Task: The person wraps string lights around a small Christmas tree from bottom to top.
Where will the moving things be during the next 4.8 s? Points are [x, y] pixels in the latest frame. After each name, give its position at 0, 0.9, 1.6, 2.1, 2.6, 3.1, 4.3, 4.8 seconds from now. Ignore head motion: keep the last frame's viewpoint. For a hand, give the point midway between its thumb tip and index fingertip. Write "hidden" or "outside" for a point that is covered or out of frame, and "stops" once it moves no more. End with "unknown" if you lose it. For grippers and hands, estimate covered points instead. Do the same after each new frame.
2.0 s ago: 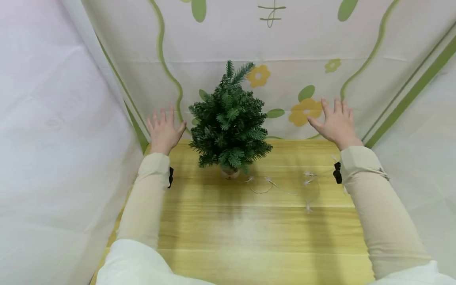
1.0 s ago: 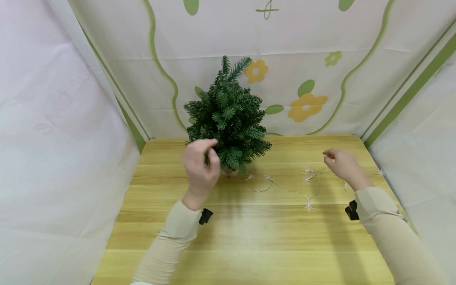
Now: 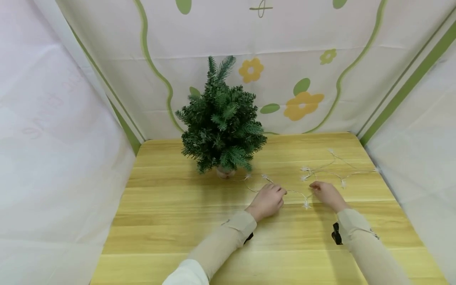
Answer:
white star string lights: [306, 177] [307, 178] [300, 188] [296, 187] [296, 187] [304, 181] [314, 149] [320, 130]
left hand: [286, 197] [283, 202] [289, 196] [289, 193] [287, 188] [283, 184] [293, 170] [299, 158]
right hand: [315, 191] [308, 201] [301, 191] [293, 191] [294, 189] [313, 185] [329, 148] [336, 124]

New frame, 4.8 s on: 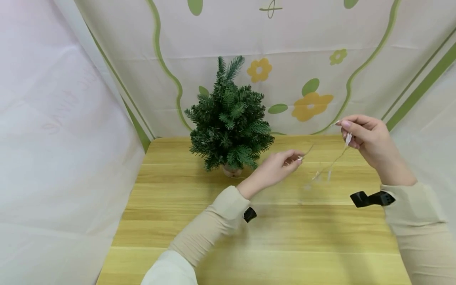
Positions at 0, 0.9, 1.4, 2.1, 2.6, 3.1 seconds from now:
white star string lights: [328, 131] [337, 79] [328, 81] [319, 95] [321, 85] [342, 74]
left hand: [306, 159] [311, 112] [322, 92] [301, 88] [291, 86] [307, 87]
right hand: [344, 125] [351, 74] [337, 80] [341, 97] [381, 87] [419, 10]

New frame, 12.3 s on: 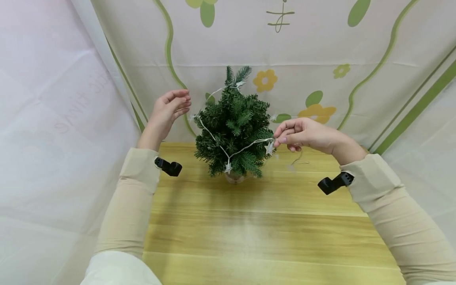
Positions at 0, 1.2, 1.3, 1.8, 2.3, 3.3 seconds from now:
white star string lights: [235, 153] [255, 135] [254, 136] [249, 134] stops
left hand: [188, 95] [252, 142] [250, 140] [240, 135] [234, 133] [235, 136]
right hand: [279, 140] [274, 128] [273, 133] [286, 137] [306, 106] [327, 99]

